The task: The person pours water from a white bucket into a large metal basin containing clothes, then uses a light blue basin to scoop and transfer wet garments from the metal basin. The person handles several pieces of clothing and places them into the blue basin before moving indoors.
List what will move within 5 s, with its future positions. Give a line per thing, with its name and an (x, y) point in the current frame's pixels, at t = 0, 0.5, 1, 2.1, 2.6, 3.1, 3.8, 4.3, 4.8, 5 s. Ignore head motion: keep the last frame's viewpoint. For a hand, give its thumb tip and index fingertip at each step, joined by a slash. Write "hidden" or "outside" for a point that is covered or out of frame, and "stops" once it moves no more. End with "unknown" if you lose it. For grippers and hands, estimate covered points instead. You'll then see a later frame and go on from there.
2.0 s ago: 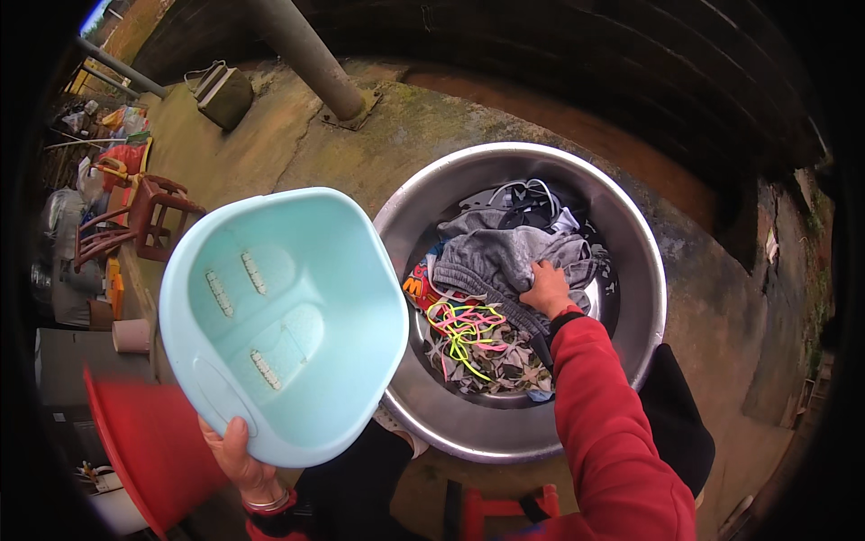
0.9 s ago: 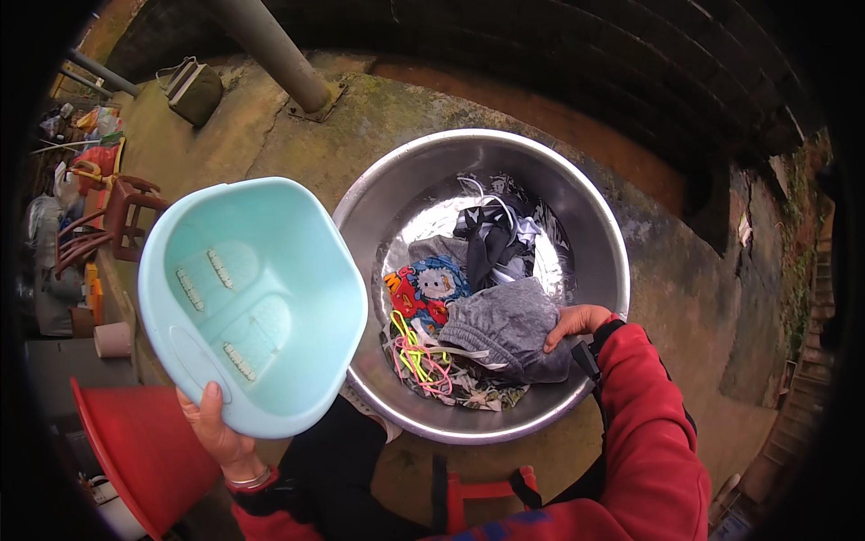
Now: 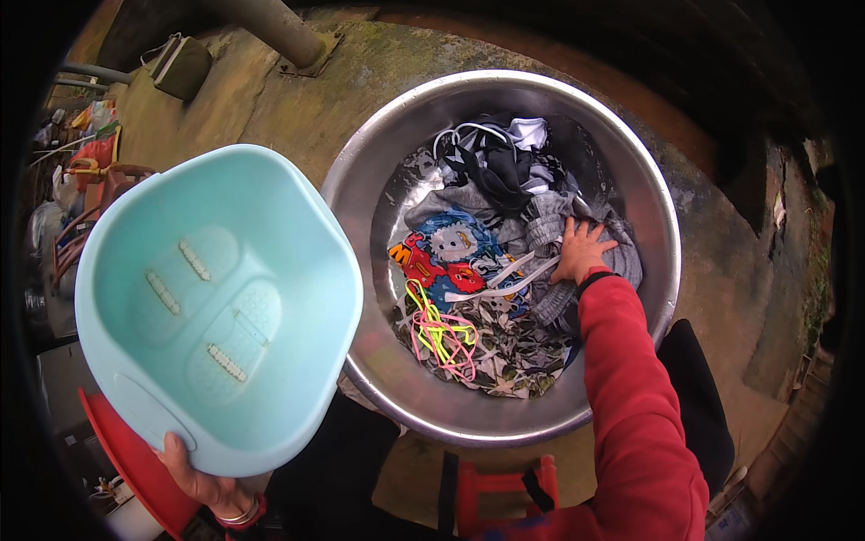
light blue plastic basin: (219, 311) (213, 330) (213, 348) (217, 360) (221, 345) (223, 357) (229, 357) (223, 356) (222, 351) (222, 349)
leaf patterned garment: (507, 349) (507, 349) (520, 368) (461, 353) (452, 369) (503, 357) (483, 386) (458, 424) (485, 371) (485, 369)
neon yellow and pink laces: (441, 333) (441, 333) (530, 321) (503, 403) (529, 395) stops
left hand: (166, 436)/(151, 392) (198, 444)/(171, 396) (215, 435)/(191, 391) (206, 426)/(187, 382) (206, 434)/(181, 389) (204, 446)/(180, 399) (213, 439)/(191, 394) (213, 432)/(193, 384) (208, 441)/(186, 392) (211, 445)/(189, 395)
right hand: (554, 283)/(575, 217) (471, 338)/(461, 302) (562, 306)/(559, 298) (550, 364)/(535, 349) (497, 369)/(483, 358) (535, 354)/(527, 341) (484, 389)/(488, 373) (545, 415)/(537, 403) (518, 384)/(504, 346) (517, 372)/(511, 341)

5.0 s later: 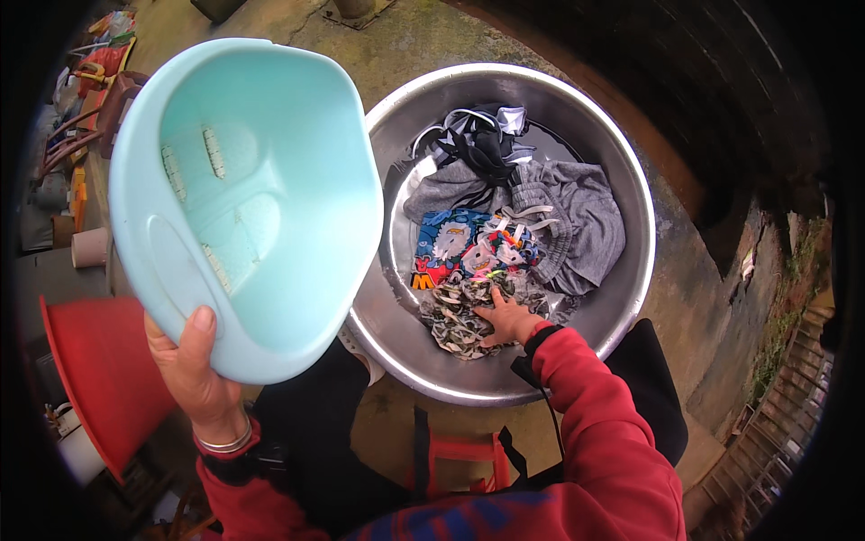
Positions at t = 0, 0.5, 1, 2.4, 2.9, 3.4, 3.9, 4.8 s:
light blue plastic basin: (246, 210) (251, 193) (245, 175) (241, 179) (226, 183) (205, 215) (218, 207) (209, 206)
black garment with white trim: (482, 145) (482, 145) (482, 145) (482, 145) (486, 218) (484, 259) (466, 279) (466, 279)
colorful cartoon print garment: (470, 246) (452, 256) (472, 265) (451, 290) (451, 290) (451, 290) hidden hidden
leaf patterned garment: (466, 316) (477, 336) stops
left hand: (195, 317)/(184, 257) (197, 312)/(184, 250) (187, 299)/(175, 239) (229, 307)/(220, 269) (208, 314)/(188, 262) (174, 295)/(165, 251) (112, 324)/(145, 263) (127, 320)/(156, 262)
right hand: (483, 339)/(482, 310) (474, 293)/(474, 268) (492, 299)/(495, 292) (520, 184)/(517, 145) (488, 246)/(494, 210) (493, 292)/(496, 271) (523, 171)/(512, 173) (513, 157)/(507, 160)

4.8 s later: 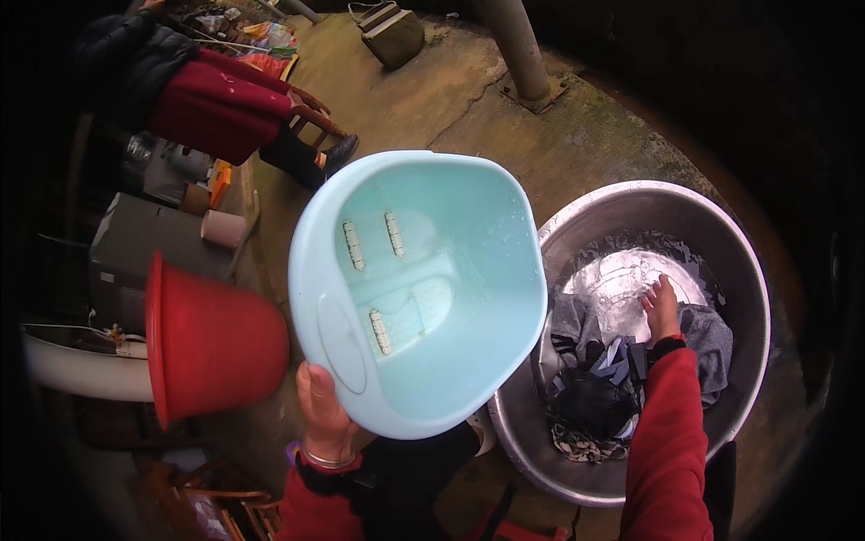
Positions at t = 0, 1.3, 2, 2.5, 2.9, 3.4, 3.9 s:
light blue plastic basin: (416, 292) (417, 297) (470, 341) (632, 447) (647, 464) (657, 473) (661, 476)
left hand: (306, 367)/(342, 319) (316, 358)/(359, 321) (318, 432)/(355, 391) (406, 451)/(462, 416) (454, 462)/(499, 427) (540, 521)/(564, 475) outside
right hand: (662, 275)/(655, 275) (481, 316)/(446, 331) (607, 348)/(634, 316) unknown

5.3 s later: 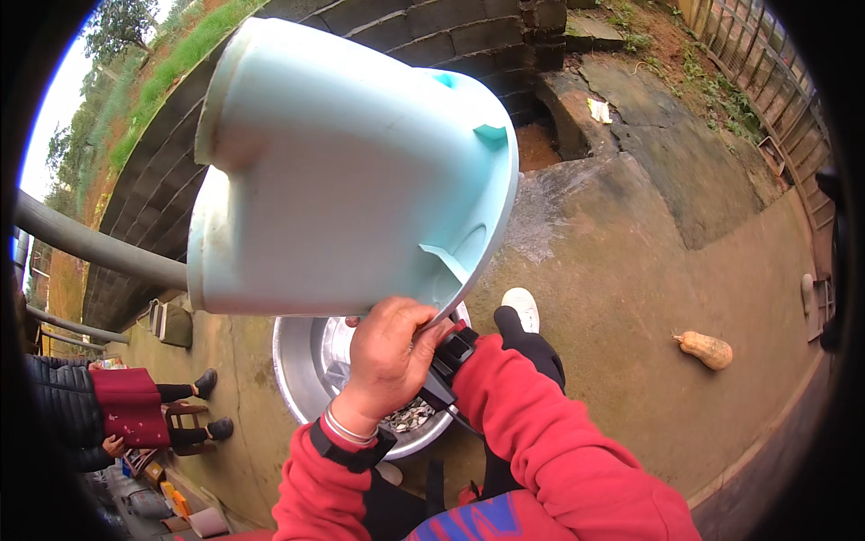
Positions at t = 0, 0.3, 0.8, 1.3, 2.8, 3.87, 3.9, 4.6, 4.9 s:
light blue plastic basin: (354, 176) (253, 294) (270, 399) (273, 419) (254, 396) (355, 442) (347, 431) (360, 439) (353, 439)
black garment with white trim: (390, 384) (390, 384) (390, 384) hidden (398, 400) (300, 429) (309, 438) (354, 465) (349, 460)
left hand: (435, 329)/(428, 316) (283, 375)/(259, 352) (281, 483)/(287, 478) (251, 471)/(247, 469) (253, 452)/(246, 452) (332, 479)/(325, 472) (335, 481)/(327, 474) (359, 492)/(349, 493) (349, 491)/(341, 493)
right hand: (361, 302)/(357, 288) (347, 317)/(348, 311) (344, 373)/(346, 364) (333, 383)/(328, 366) (416, 407)/(404, 392) (284, 395)/(272, 405) (294, 407)/(285, 414) (358, 475)/(340, 457) (350, 461)/(337, 458)

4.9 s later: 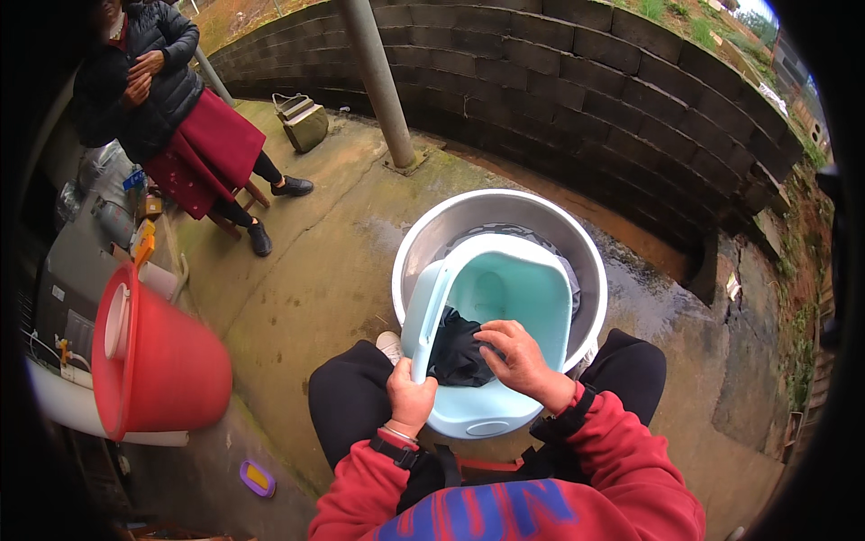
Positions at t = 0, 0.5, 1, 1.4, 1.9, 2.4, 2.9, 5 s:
light blue plastic basin: (489, 334) (405, 255) (400, 245) (396, 239) (394, 240) (350, 252) (331, 317) hidden
black garment with white trim: (457, 349) (405, 259) (401, 250) (397, 244) (394, 245) (363, 270) (356, 313) hidden
colorful cartoon print garment: (510, 318) (510, 318) (486, 327) (483, 330) (480, 332) (462, 320) (448, 302) hidden
left hand: (425, 375)/(416, 371) (353, 291)/(351, 286) (353, 282)/(352, 276) (351, 278)/(350, 272) (351, 278)/(350, 271) (319, 287)/(312, 285) (311, 362)/(305, 373) unknown
right hand: (488, 347)/(483, 335) (546, 313)/(549, 310) (504, 348)/(503, 342) (500, 349)/(501, 339) (503, 352)/(503, 347) (506, 340)/(501, 328) (521, 327)/(515, 315) unknown

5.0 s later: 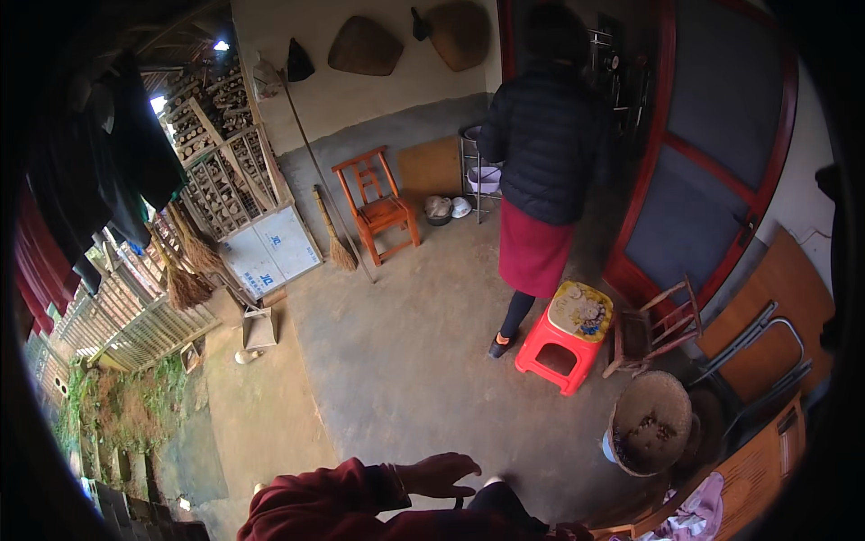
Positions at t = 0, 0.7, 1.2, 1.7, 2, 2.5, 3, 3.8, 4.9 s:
left hand: (474, 486)/(479, 470) (496, 194)/(497, 198) (581, 140)/(581, 144) (606, 119)/(605, 119) (634, 117)/(633, 118) (642, 113)/(641, 112) (688, 125)/(685, 124) (707, 128)/(705, 127) (726, 135)/(725, 134)
right hand: (555, 525)/(557, 520) (525, 202)/(529, 201) (585, 165)/(586, 168) (620, 137)/(620, 139) (649, 146)/(648, 147) (670, 126)/(669, 126) (702, 143)/(701, 141) (723, 141)/(722, 141) (744, 152)/(743, 152)

